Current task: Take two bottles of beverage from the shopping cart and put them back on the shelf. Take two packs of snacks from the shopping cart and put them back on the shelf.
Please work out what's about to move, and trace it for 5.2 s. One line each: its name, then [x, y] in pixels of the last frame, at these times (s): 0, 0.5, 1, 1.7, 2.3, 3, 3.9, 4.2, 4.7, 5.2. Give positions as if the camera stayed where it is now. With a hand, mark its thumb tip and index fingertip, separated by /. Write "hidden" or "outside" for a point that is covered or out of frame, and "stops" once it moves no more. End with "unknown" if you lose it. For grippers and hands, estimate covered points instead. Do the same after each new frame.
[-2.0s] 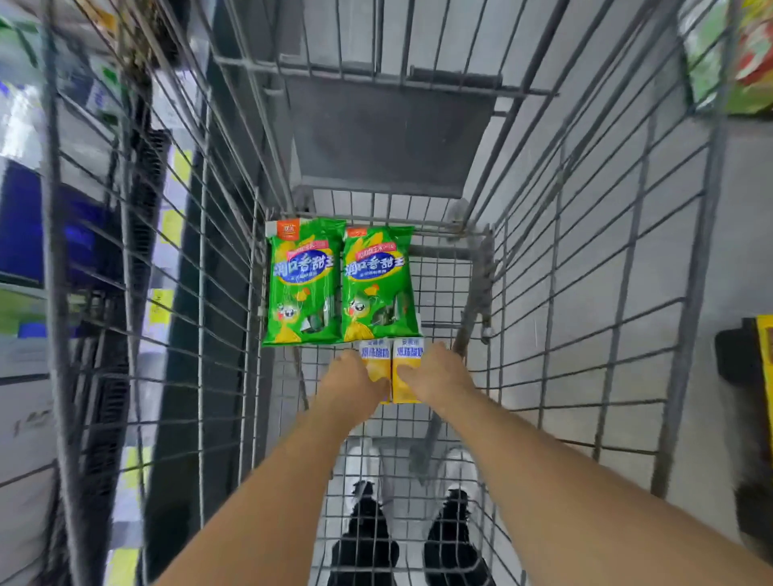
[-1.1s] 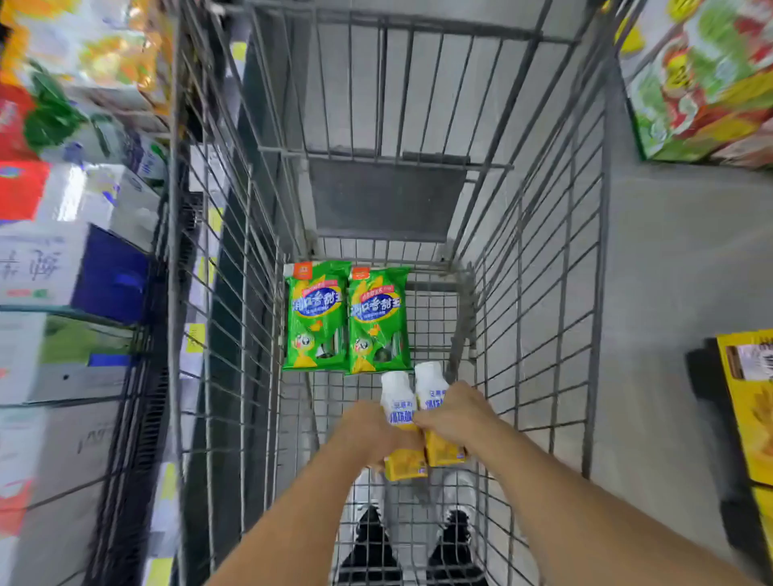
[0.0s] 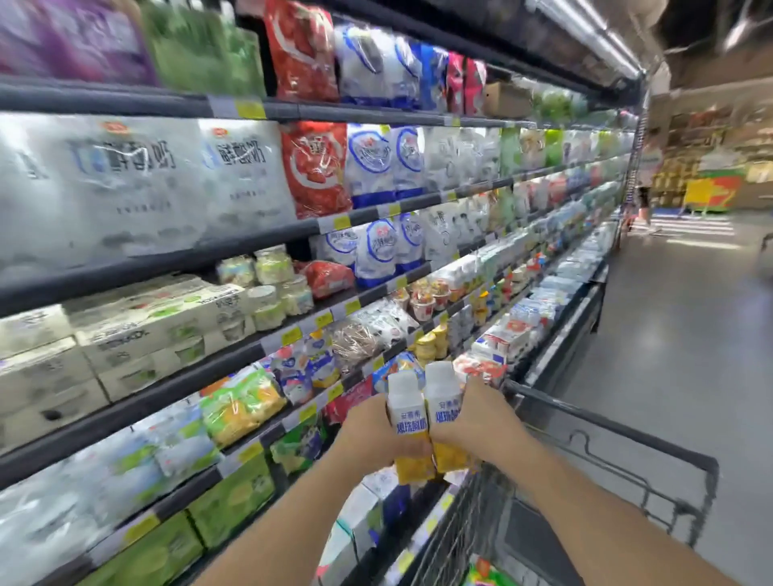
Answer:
white and yellow yogurt drink bottle: [409, 425] [16, 553] hidden hidden hidden hidden hidden hidden hidden hidden
white and yellow yogurt drink bottle: [446, 414] [88, 508] hidden hidden hidden hidden hidden hidden hidden hidden
left hand: [426, 458]/[414, 429] outside/[37, 543] unknown
right hand: [421, 434]/[444, 409] [26, 567]/[102, 487] unknown

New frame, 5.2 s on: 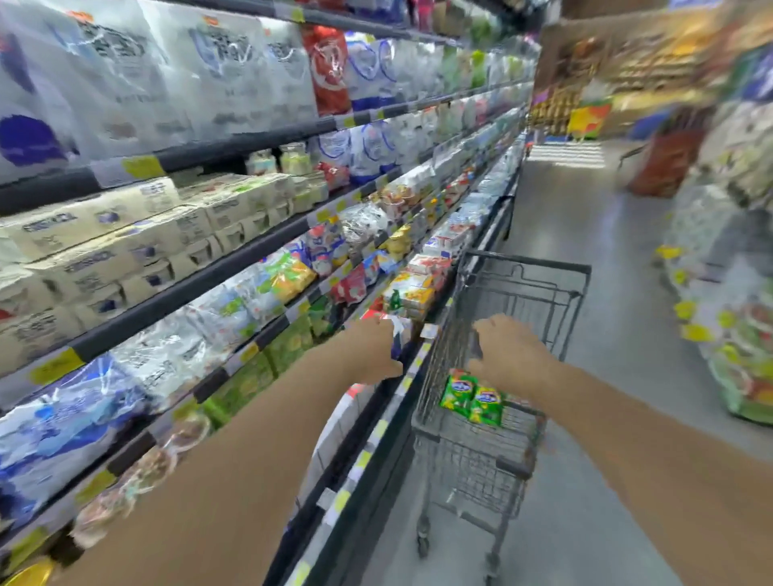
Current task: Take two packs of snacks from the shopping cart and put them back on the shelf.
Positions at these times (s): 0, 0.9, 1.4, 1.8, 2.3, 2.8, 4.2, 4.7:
green corn sausage snack pack: [459, 393] [459, 393] [459, 393] [459, 393] [464, 392] [469, 398] [448, 239] [344, 249]
green corn sausage snack pack: [487, 406] [487, 406] [487, 406] [487, 406] [492, 407] [495, 406] [508, 243] [407, 235]
left hand: [402, 363]/[387, 328] [500, 311]/[496, 301] [487, 351]/[478, 341] [476, 388]/[463, 380] [474, 404]/[458, 383] [476, 396]/[464, 396] [463, 236]/[452, 234] [364, 243]/[348, 242]
right hand: [472, 359]/[481, 342] [549, 325]/[553, 317] [522, 355]/[523, 352] [495, 396]/[500, 397] [486, 403]/[506, 411] [490, 407]/[499, 409] [505, 253]/[508, 250] [415, 251]/[413, 240]

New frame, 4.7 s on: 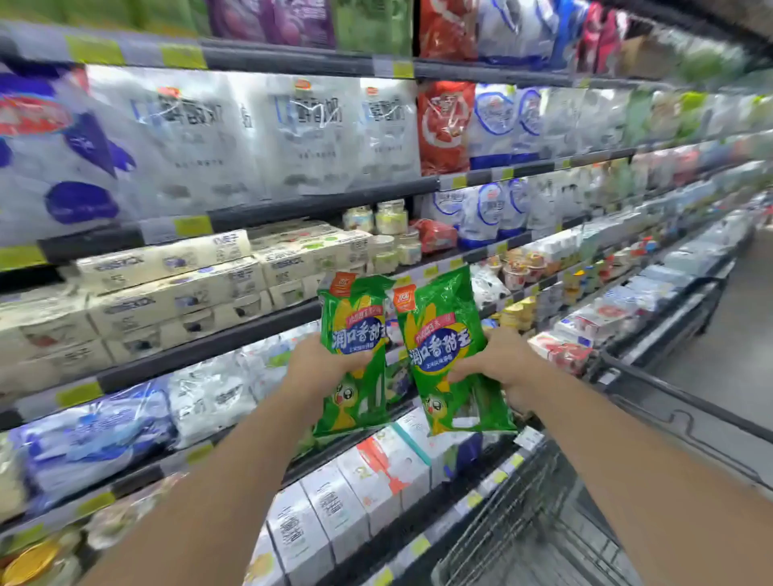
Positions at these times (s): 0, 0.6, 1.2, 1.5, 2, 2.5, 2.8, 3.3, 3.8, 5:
green corn sausage snack pack: [354, 354] outside outside outside outside outside outside outside outside hidden
green corn sausage snack pack: [449, 353] outside outside outside outside outside outside outside outside outside
left hand: [373, 356]/[360, 347] outside outside outside outside outside outside outside outside outside
right hand: [440, 390]/[454, 364] outside outside outside outside outside outside outside outside outside

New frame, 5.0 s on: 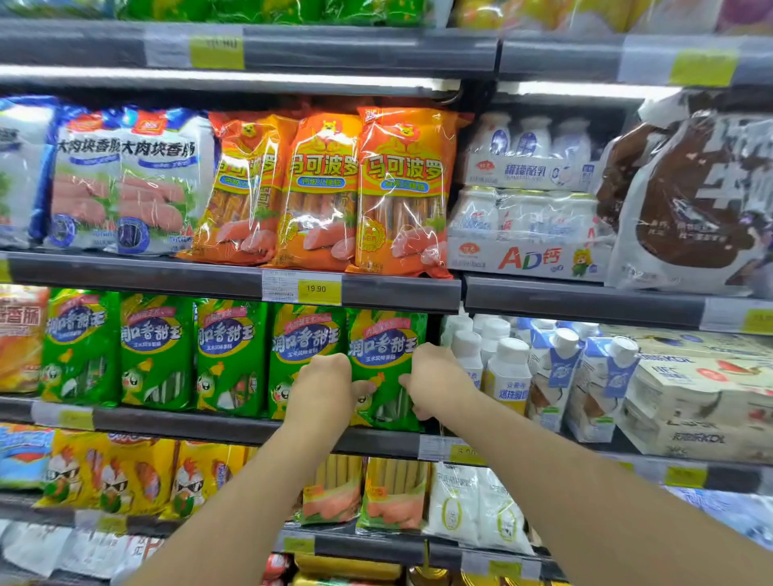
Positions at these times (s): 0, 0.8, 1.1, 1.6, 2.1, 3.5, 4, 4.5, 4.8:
left hand: [374, 380]/[342, 388] [397, 423]/[384, 393] [454, 445]/[430, 390] [493, 465]/[456, 406] [461, 410]/[436, 374] [458, 417]/[431, 395] [578, 393]/[543, 339] [573, 388]/[535, 366] [572, 390]/[539, 388]
right hand: [412, 377]/[415, 384] [476, 418]/[484, 425] [542, 436]/[552, 415] [591, 450]/[595, 418] [520, 438]/[562, 449] [548, 429]/[596, 445] [603, 436]/[644, 450] [600, 432]/[621, 436] [592, 433]/[615, 439]

